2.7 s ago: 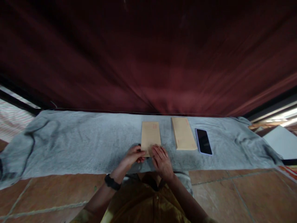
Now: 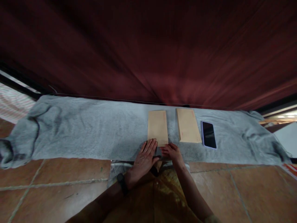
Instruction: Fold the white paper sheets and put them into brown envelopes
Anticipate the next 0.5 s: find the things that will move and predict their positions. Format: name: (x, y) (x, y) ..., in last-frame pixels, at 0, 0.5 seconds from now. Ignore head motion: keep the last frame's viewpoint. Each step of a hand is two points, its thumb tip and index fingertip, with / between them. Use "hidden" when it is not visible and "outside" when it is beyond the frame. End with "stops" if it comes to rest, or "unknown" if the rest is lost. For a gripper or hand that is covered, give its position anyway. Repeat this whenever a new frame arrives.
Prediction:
left hand: (157, 157)/(158, 144) (154, 144)/(151, 135)

